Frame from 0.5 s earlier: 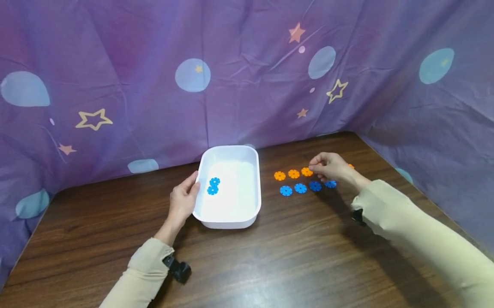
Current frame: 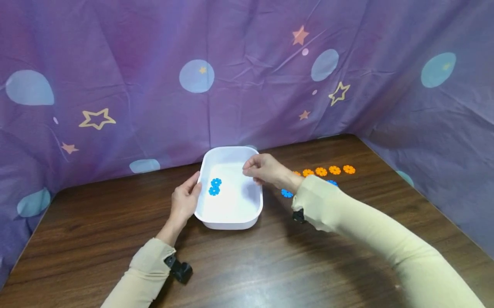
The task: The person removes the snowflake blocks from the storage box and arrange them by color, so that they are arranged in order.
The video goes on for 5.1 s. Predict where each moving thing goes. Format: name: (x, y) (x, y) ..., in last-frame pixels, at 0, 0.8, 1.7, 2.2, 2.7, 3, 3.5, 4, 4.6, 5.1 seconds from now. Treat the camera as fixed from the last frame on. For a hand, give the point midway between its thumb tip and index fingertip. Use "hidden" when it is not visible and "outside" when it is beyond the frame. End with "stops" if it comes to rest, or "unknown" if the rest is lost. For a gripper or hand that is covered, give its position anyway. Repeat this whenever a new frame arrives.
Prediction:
blue snowflake block: (215, 191) (215, 191) (214, 192) (215, 193) (215, 194) (214, 194) (230, 175) (288, 162) (342, 176) (345, 180)
right hand: (252, 172) (225, 188) (224, 191) (225, 192) (224, 192) (225, 191) (241, 174) (297, 162) (348, 174) (353, 180)

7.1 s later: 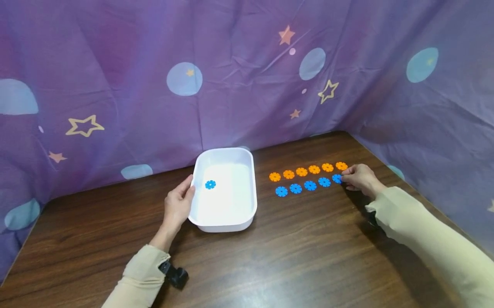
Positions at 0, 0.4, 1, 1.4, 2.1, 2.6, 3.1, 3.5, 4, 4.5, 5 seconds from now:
blue snowflake block: (210, 184) (210, 184) (210, 184) (210, 184) (210, 184) (209, 185) (208, 183) (206, 181) (207, 161) (248, 153) (296, 156)
right hand: (344, 177) (313, 164) (232, 144) (219, 161) (219, 181) (219, 184) (219, 183) (215, 178) (218, 160) (257, 152) (304, 155)

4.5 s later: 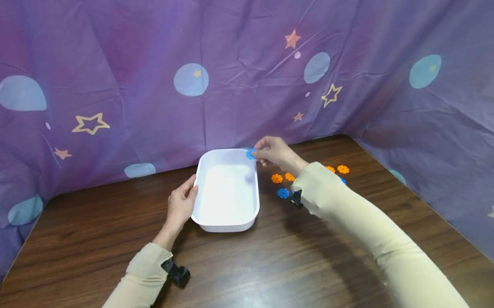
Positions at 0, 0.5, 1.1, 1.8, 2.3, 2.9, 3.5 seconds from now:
blue snowflake block: (252, 154) (299, 158) (335, 163) (350, 173) (353, 177) stops
right hand: (261, 153) (306, 157) (342, 161) (355, 171) (359, 175) (359, 178) (360, 181)

